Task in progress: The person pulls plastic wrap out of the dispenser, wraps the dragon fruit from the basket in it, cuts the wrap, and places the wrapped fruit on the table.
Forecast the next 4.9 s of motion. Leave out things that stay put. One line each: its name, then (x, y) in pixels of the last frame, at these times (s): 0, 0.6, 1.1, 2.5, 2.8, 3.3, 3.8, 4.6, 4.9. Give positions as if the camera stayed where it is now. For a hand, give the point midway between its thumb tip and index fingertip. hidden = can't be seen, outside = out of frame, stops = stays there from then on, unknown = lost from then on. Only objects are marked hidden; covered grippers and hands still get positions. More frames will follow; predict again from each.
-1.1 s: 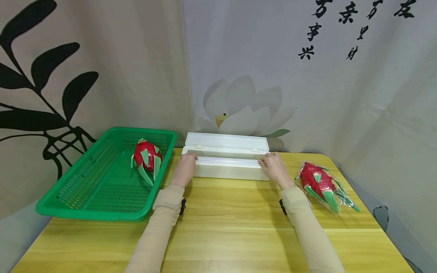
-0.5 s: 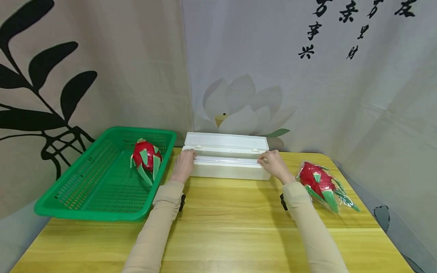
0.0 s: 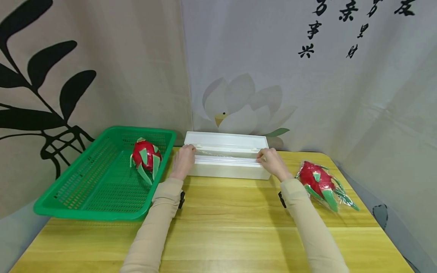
clear plastic wrap sheet: (227, 155) (227, 154) (227, 153) (226, 150) (226, 149) (226, 148) (227, 146) (227, 143) (228, 142)
left hand: (192, 150) (193, 149) (194, 150) (190, 143) (189, 140) (189, 138) (189, 133) (188, 131) (188, 130)
right hand: (253, 159) (253, 154) (254, 152) (253, 145) (255, 142) (256, 140) (258, 137) (260, 133) (263, 131)

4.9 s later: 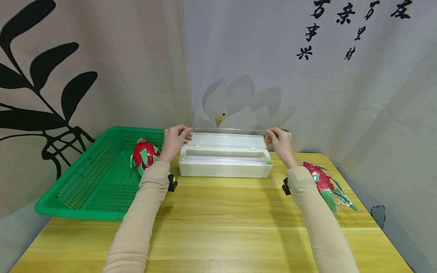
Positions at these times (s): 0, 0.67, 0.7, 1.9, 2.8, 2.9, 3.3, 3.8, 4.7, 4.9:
clear plastic wrap sheet: (227, 143) (228, 140) (228, 140) (228, 134) (228, 129) (228, 128) (229, 127) (229, 124) (230, 119) (230, 118)
left hand: (188, 130) (187, 127) (187, 126) (186, 117) (185, 108) (185, 107) (185, 103) (184, 98) (183, 88) (183, 86)
right hand: (262, 132) (263, 128) (263, 128) (266, 119) (269, 109) (269, 108) (271, 105) (273, 99) (277, 89) (278, 88)

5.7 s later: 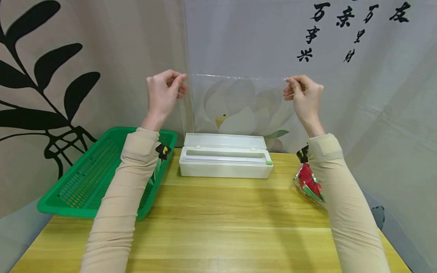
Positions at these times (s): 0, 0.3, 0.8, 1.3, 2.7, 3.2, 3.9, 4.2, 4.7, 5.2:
clear plastic wrap sheet: (232, 113) (232, 112) (233, 108) (234, 106) (231, 196) (227, 209) (225, 215) (225, 216) (226, 218) (225, 220)
left hand: (183, 78) (182, 75) (181, 69) (180, 69) (162, 225) (168, 259) outside outside outside (184, 270)
right hand: (283, 80) (285, 77) (289, 71) (293, 72) (307, 230) (289, 256) (278, 265) (281, 263) (289, 263) (273, 241)

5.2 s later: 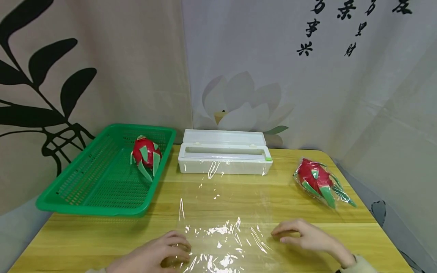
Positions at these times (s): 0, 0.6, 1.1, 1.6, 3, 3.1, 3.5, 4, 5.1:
red dragon fruit with green leaves: (146, 155) (146, 155) (146, 155) (146, 155) (146, 151) (145, 149) (143, 141) (142, 139) (199, 154)
left hand: (183, 266) (185, 267) (171, 211) (150, 140) (151, 145) (151, 143) (148, 136) (147, 137) (202, 163)
right hand: (271, 237) (260, 245) stops

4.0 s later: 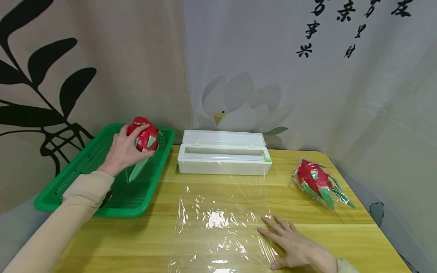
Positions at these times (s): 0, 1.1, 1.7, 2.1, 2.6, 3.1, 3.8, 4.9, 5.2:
red dragon fruit with green leaves: (142, 140) (199, 154) (225, 190) (233, 209) (236, 218) (235, 213) stops
left hand: (147, 137) (202, 164) (226, 200) (234, 221) (237, 230) (239, 221) (230, 221) (182, 268) outside

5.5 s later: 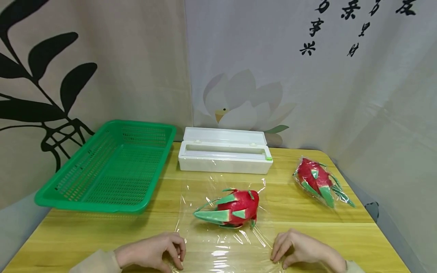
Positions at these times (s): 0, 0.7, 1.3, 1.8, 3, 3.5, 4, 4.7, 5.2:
clear plastic wrap sheet: (225, 218) (225, 216) (226, 203) (226, 196) (226, 192) (225, 193) (225, 192) (225, 190) (226, 187)
red dragon fruit with green leaves: (234, 209) (234, 209) (234, 209) (234, 209) (234, 209) (233, 206) (233, 206) (231, 203) (231, 196)
left hand: (176, 272) (177, 263) (181, 234) (187, 210) (210, 199) (216, 215) (213, 213) (210, 202) (211, 193)
right hand: (272, 264) (272, 259) (271, 228) (262, 201) (254, 195) (245, 203) (245, 205) (244, 199) (245, 192)

